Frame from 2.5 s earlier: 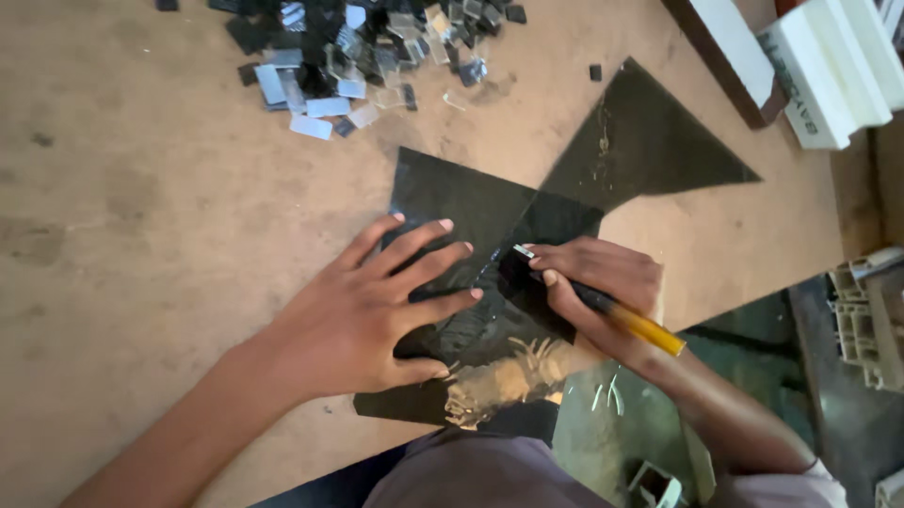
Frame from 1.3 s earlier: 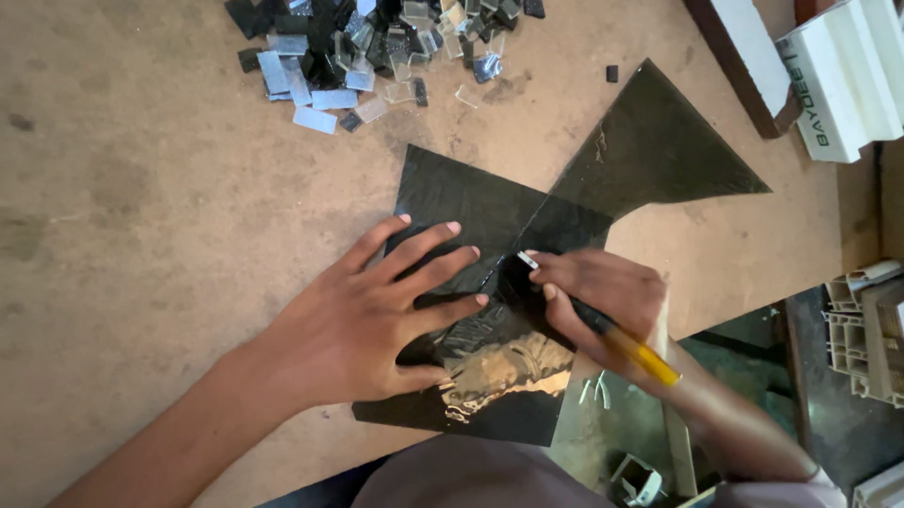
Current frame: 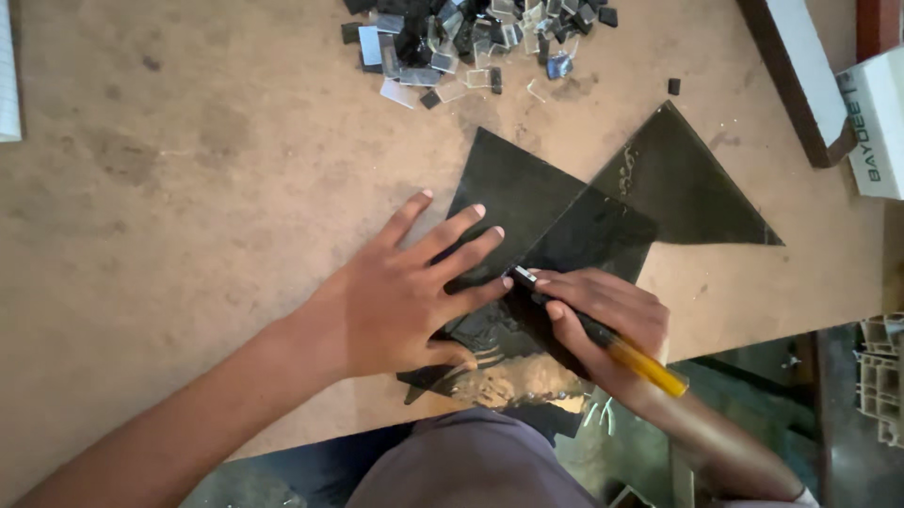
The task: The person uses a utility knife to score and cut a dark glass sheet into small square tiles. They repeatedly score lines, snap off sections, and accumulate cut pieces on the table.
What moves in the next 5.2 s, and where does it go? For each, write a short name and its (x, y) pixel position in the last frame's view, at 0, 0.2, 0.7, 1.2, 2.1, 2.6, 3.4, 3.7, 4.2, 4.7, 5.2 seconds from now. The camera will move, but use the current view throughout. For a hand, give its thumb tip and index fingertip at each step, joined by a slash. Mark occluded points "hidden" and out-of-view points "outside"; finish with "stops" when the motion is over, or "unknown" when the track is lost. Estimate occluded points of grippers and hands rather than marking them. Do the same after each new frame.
glass cutter with yellow handle: (600, 334) (595, 334) (604, 365) (610, 319) (599, 328) (633, 341) (613, 326) (657, 369) (616, 305) (624, 334) (626, 303)
left hand: (465, 366)/(500, 288) (468, 368)/(500, 285) (469, 365)/(501, 281) (468, 368)/(499, 287) (471, 364)/(509, 273) (470, 370)/(508, 279) (472, 363)/(510, 275) (471, 364)/(515, 273) (480, 338)/(507, 263) (484, 334)/(512, 257) (485, 346)/(516, 262)
right hand: (554, 303)/(547, 284) (548, 298)/(543, 286) (553, 321)/(551, 308) (563, 286)/(556, 276) (552, 293)/(551, 284) (575, 304)/(569, 292) (567, 292)/(565, 279) (599, 328)/(599, 320) (566, 275)/(562, 262) (576, 295)/(572, 285) (573, 268)/(566, 254)

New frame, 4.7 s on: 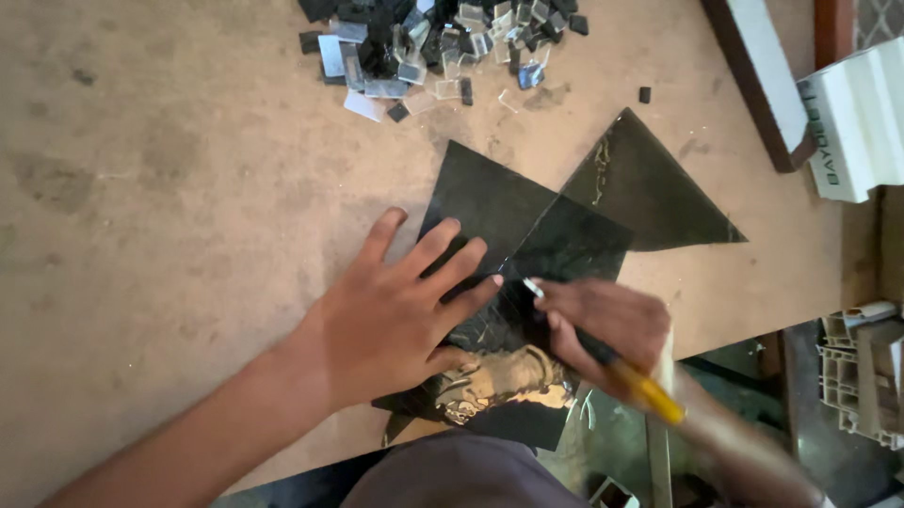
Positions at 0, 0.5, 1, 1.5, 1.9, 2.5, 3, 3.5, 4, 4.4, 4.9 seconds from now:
glass cutter with yellow handle: (605, 356) (606, 325) (602, 316) (635, 381) (601, 316) (606, 312) (673, 369) (609, 304) (631, 363) (621, 317) (602, 304)
long tapered dark glass piece: (572, 244) (570, 254) (572, 249) (580, 249) (565, 259) (574, 245) (574, 253) (568, 244) (573, 254) (562, 262) (565, 244)
left hand: (465, 361)/(491, 281) (466, 373)/(494, 286) (465, 367)/(495, 282) (470, 367)/(499, 282) (451, 380)/(497, 276) (454, 368)/(504, 271) (455, 377)/(504, 277) (448, 371)/(497, 274) (451, 380)/(497, 281) (439, 398)/(487, 302) (443, 383)/(477, 304)
right hand: (556, 317)/(551, 306) (552, 290)/(544, 277) (547, 282)/(541, 274) (585, 343)/(582, 336) (546, 280)/(537, 269) (551, 284)/(550, 279) (606, 316)/(595, 301) (554, 272)/(545, 263) (577, 325)/(577, 315) (569, 291)/(559, 284) (547, 272)/(542, 268)

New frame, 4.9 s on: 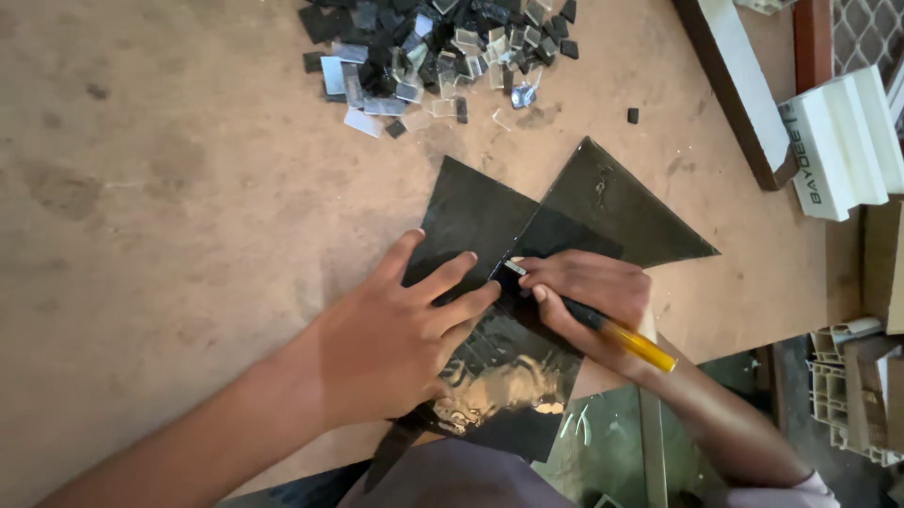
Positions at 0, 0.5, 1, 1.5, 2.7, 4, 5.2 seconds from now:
glass cutter with yellow handle: (592, 317) (626, 364) (659, 373) (623, 261) (614, 222) (614, 224) (594, 301)
long tapered dark glass piece: (555, 260) (559, 254) (560, 274) (566, 272) (545, 252) (548, 254) (526, 249)
left hand: (439, 398)/(472, 319) (436, 395)/(471, 318) (443, 406)/(477, 313) (455, 392)/(469, 307) (436, 329)/(430, 329) (466, 376)/(488, 295) (467, 364)/(487, 263)
right hand: (538, 287)/(533, 284) (566, 328)/(566, 315) (590, 361)/(574, 352) (571, 284)/(549, 231) (587, 227)/(561, 223) (598, 241)/(545, 222) (546, 298)/(528, 276)

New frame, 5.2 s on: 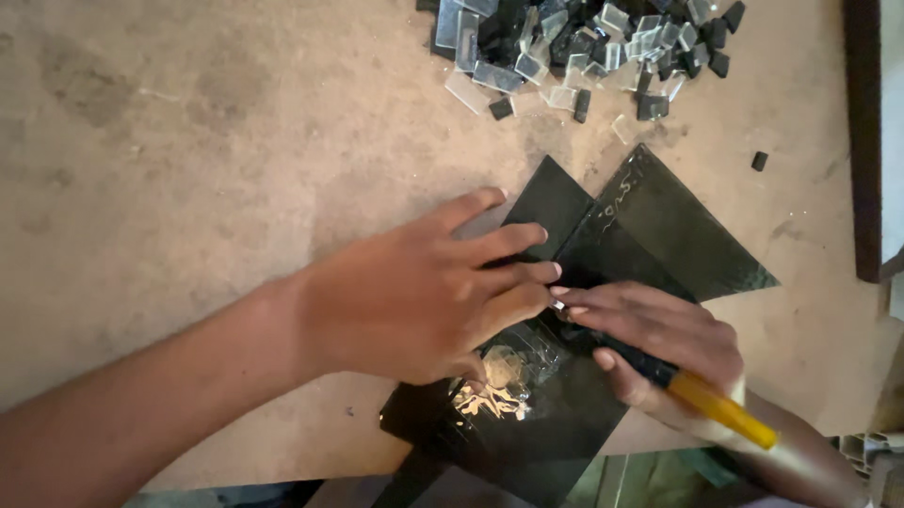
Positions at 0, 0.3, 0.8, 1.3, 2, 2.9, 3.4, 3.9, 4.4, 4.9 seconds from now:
glass cutter with yellow handle: (662, 373) (660, 384) (665, 374) (661, 378) (666, 381) (665, 402) (723, 482) (664, 395) (661, 391) (699, 459)
long tapered dark glass piece: (596, 282) (595, 278) (595, 280) (598, 280) (599, 280) (608, 286) (609, 313) (602, 313) (600, 311) (608, 316)
left hand: (480, 394)/(543, 283) (478, 386)/(548, 279) (485, 391)/(552, 279) (486, 376)/(550, 283) (490, 376)/(554, 284) (489, 389)/(559, 281) (481, 402)/(555, 299) (482, 398)/(556, 298) (482, 398)/(556, 295) (486, 408)/(567, 296)
right hand: (599, 348)/(586, 314) (592, 348)/(581, 316) (600, 341)/(587, 313) (596, 346)/(584, 318) (603, 342)/(588, 317) (605, 355)/(594, 334) (657, 417)/(646, 392) (600, 352)/(590, 329) (595, 346)/(587, 326) (647, 416)/(637, 397)

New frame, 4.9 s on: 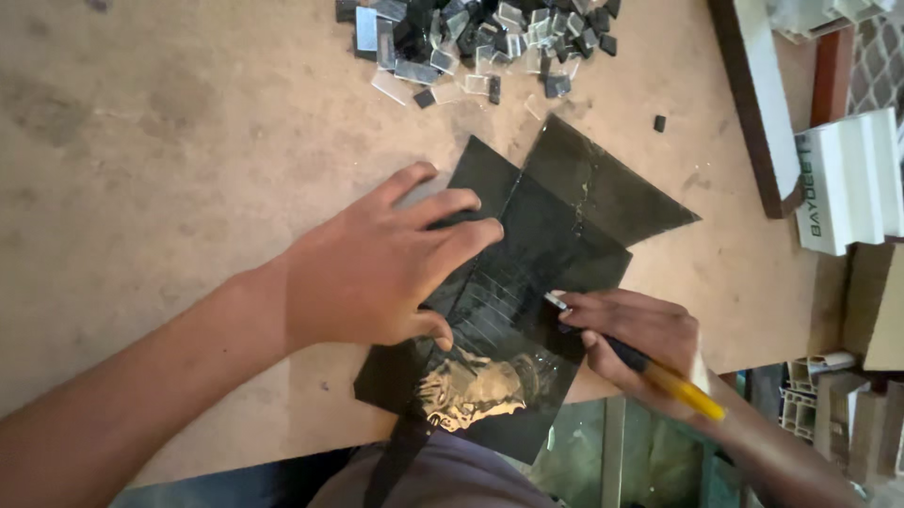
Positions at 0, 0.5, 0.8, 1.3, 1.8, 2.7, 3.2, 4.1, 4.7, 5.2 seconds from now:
glass cutter with yellow handle: (636, 358) (588, 277) (588, 270) (594, 284) (653, 327) (601, 270) (659, 374) (622, 277) (661, 306) (628, 248)
long tapered dark glass piece: (530, 243) (519, 245) (519, 233) (519, 234) (535, 252) (532, 245) (546, 263) (545, 264) (545, 274) (545, 257)
left hand: (442, 349)/(491, 231) (438, 350)/(490, 231) (438, 343)/(486, 235) (444, 345)/(484, 231) (449, 355)/(503, 249) (448, 354)/(495, 243) (454, 362)/(506, 254) (459, 366)/(505, 252) (455, 370)/(507, 254) (454, 360)/(499, 242)
right hand: (589, 333)/(577, 319) (533, 254)/(518, 236) (536, 246)/(519, 232) (545, 265)/(532, 252) (596, 298)/(580, 277) (551, 248)/(537, 236) (607, 341)/(596, 321) (576, 257)/(564, 244) (608, 276)/(594, 260) (578, 229)/(562, 214)

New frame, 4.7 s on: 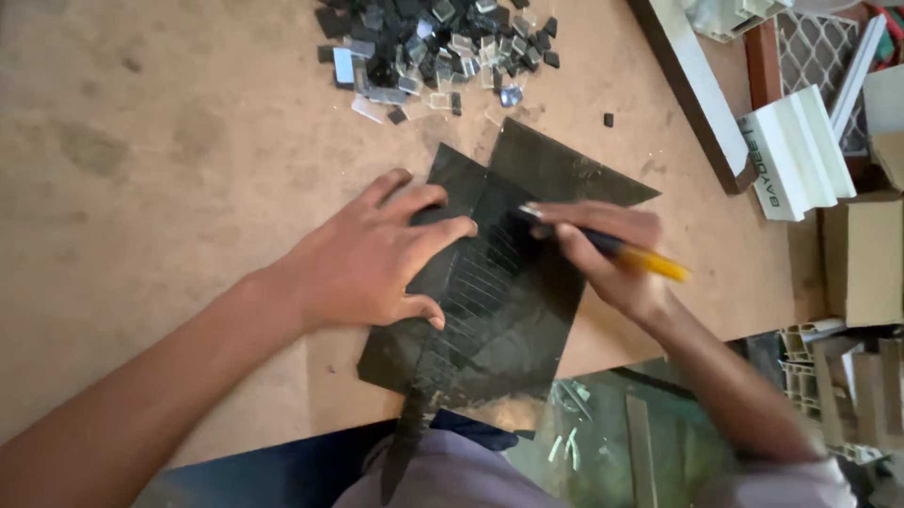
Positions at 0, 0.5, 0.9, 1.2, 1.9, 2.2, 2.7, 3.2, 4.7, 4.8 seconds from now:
glass cutter with yellow handle: (605, 244) (567, 199) (587, 218) (633, 293) (571, 195) (574, 189) (612, 236) (660, 278) (639, 289) (649, 296)
long tapered dark glass piece: (501, 234) (498, 219) (507, 223) (510, 234) (502, 230) (500, 223) (509, 225) (506, 245) stops
right hand: (556, 227)/(542, 216) (523, 191)/(507, 181) (546, 206)/(528, 195) (590, 275)/(578, 264) (526, 188)/(509, 181) (528, 179)/(511, 172) (570, 220)/(555, 213) (612, 249)/(596, 238) (597, 274)/(583, 264) (613, 275)/(597, 264)

